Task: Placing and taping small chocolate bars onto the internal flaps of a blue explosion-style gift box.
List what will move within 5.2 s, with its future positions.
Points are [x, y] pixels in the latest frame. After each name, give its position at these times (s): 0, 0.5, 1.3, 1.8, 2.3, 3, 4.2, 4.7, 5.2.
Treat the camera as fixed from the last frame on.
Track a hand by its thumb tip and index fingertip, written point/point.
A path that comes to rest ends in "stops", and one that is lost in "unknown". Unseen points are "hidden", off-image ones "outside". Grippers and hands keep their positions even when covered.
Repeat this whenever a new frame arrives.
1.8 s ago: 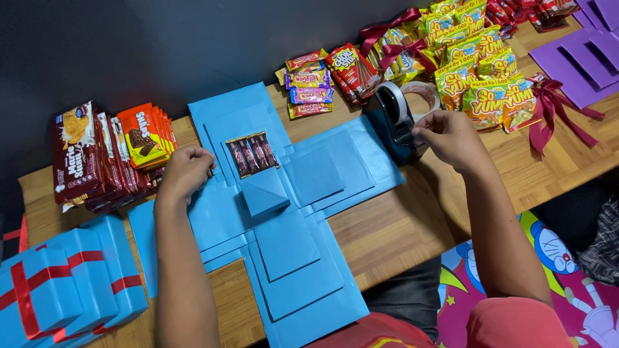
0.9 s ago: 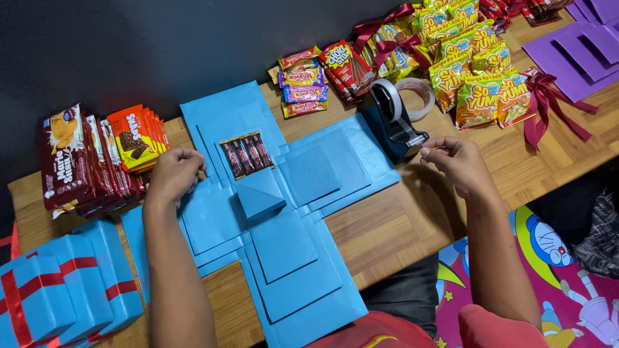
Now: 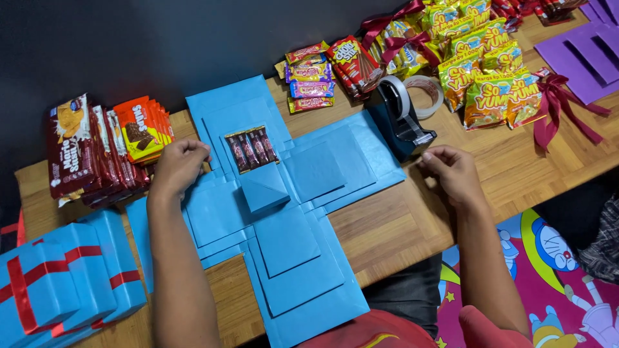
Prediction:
strip of clear tape: [422, 158] [295, 137] [233, 143] [228, 141] [229, 142] [235, 154] stops
left hand: [206, 150]/[207, 150] [211, 133]/[217, 130] [225, 150]/[226, 147] [216, 143]/[221, 141] [220, 146]/[223, 144] [228, 158]/[228, 160] [227, 155]/[226, 161] [228, 159]/[229, 163] [213, 161]/[222, 165]
right hand: [423, 157]/[422, 155] [297, 136]/[290, 132] [250, 133]/[239, 125] [240, 137]/[238, 138] [240, 139]/[237, 141] [244, 148]/[241, 151] [245, 146]/[240, 150] [241, 155]/[242, 139] [240, 156]/[243, 139]

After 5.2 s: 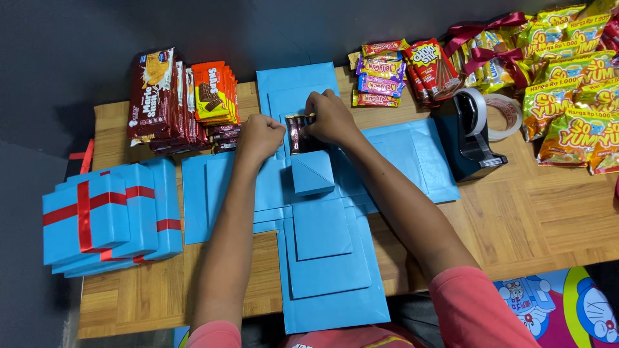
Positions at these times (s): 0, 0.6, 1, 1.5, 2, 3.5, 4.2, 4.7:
strip of clear tape: hidden hidden hidden hidden hidden [499, 147] [504, 172] [492, 179]
left hand: [278, 131]/[284, 137] [289, 134]/[290, 140] [291, 134]/[290, 140] [290, 133]/[291, 140] [278, 117]/[281, 121] [288, 152]/[292, 150] stops
right hand: [303, 131]/[310, 114] [304, 130]/[309, 115] [315, 119]/[321, 101] [321, 131]/[324, 116] [327, 113]/[333, 106] [503, 157]/[514, 135] [500, 177]/[506, 166] [495, 179]/[497, 174]

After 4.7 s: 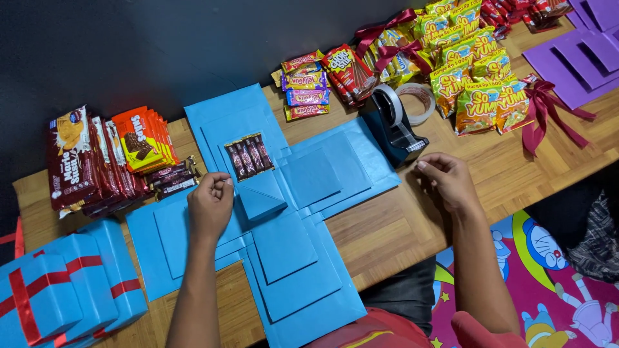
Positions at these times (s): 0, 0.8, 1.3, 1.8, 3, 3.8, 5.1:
strip of clear tape: [417, 165] [238, 149] [241, 153] [239, 147] [244, 153] stops
left hand: [225, 182]/[229, 179] [225, 152]/[231, 146] [232, 158]/[234, 156] [219, 150]/[225, 154] [233, 158]/[237, 158] [234, 156]/[239, 157] [229, 161]/[224, 160]
right hand: [419, 165]/[420, 159] [257, 151]/[252, 152] [254, 154]/[248, 159] [253, 139]/[246, 131] [251, 147]/[255, 150] [249, 149]/[256, 151] [257, 148]/[262, 133]

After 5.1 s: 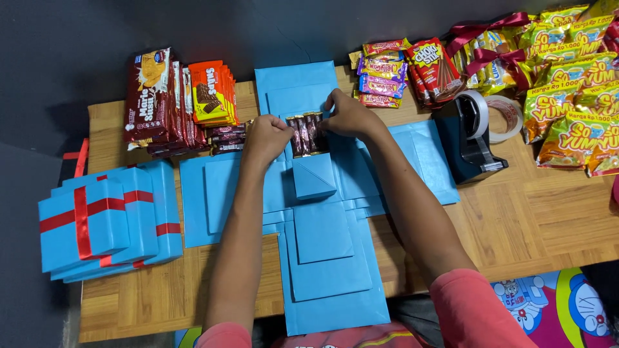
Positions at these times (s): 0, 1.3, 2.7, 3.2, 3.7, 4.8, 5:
strip of clear tape: hidden hidden [506, 155] [511, 175] [496, 176] [304, 130] [301, 127]
left hand: [291, 133]/[286, 131] [261, 124]/[264, 121] [260, 130]/[261, 130] [258, 132]/[259, 129] [256, 132]/[258, 129] [303, 132]/[303, 132] [291, 130]/[295, 129]
right hand: [321, 126]/[328, 112] [449, 94]/[451, 101] [516, 164]/[526, 139] [514, 181]/[519, 169] [497, 180]/[493, 180] [315, 136]/[309, 136] [310, 127]/[304, 129]

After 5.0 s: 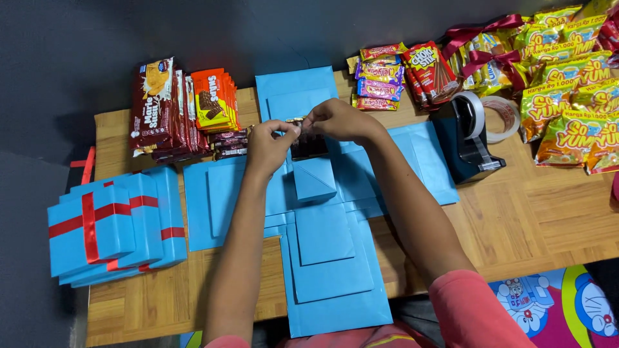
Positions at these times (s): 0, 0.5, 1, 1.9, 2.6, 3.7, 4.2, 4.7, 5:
strip of clear tape: [303, 128] [291, 127] [291, 129] [288, 131] [288, 132] [288, 132] hidden hidden hidden
left hand: [294, 131]/[297, 130] [280, 132]/[284, 132] [283, 131]/[286, 132] [274, 136]/[279, 134] [275, 134]/[280, 133] [276, 137]/[287, 133] [274, 133]/[282, 124] [279, 134]/[284, 127] [279, 130]/[286, 125]
right hand: [312, 128]/[306, 130] [302, 124]/[309, 98] [295, 126]/[304, 102] [296, 129]/[302, 107] [293, 128]/[301, 104] [293, 128]/[302, 103] [295, 129]/[302, 109] [299, 124]/[307, 107] [318, 101]/[326, 82]

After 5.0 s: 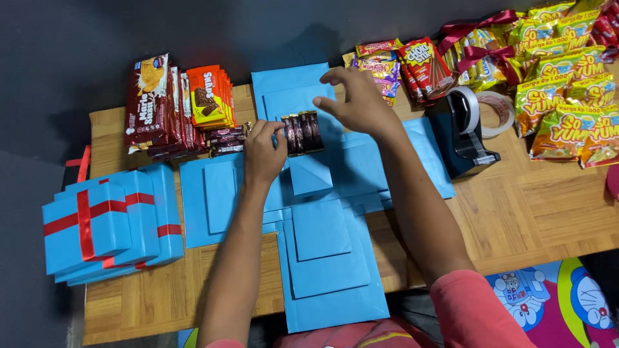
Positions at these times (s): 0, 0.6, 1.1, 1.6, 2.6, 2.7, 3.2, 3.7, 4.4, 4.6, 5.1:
strip of clear tape: hidden [483, 134] [488, 137] [492, 148] [487, 171] [486, 174] [403, 143] [316, 118] [315, 116] [316, 117] [313, 122]
left hand: [278, 132]/[285, 126] [285, 129]/[286, 123] [285, 129]/[286, 123] [284, 129]/[286, 124] [287, 128]/[292, 124] [285, 128]/[291, 124] [279, 128]/[293, 121] [280, 129]/[299, 125] [278, 124]/[288, 120] [276, 122]/[285, 119] [273, 123]/[279, 114]
right hand: [316, 102]/[323, 83] [495, 138]/[499, 140] [491, 145]/[491, 142] [497, 157]/[500, 147] [484, 171]/[487, 169] [485, 175]/[487, 171] [403, 146]/[399, 143] [321, 112]/[318, 101] [322, 114]/[319, 100] [322, 116]/[318, 99] [316, 121]/[316, 99]

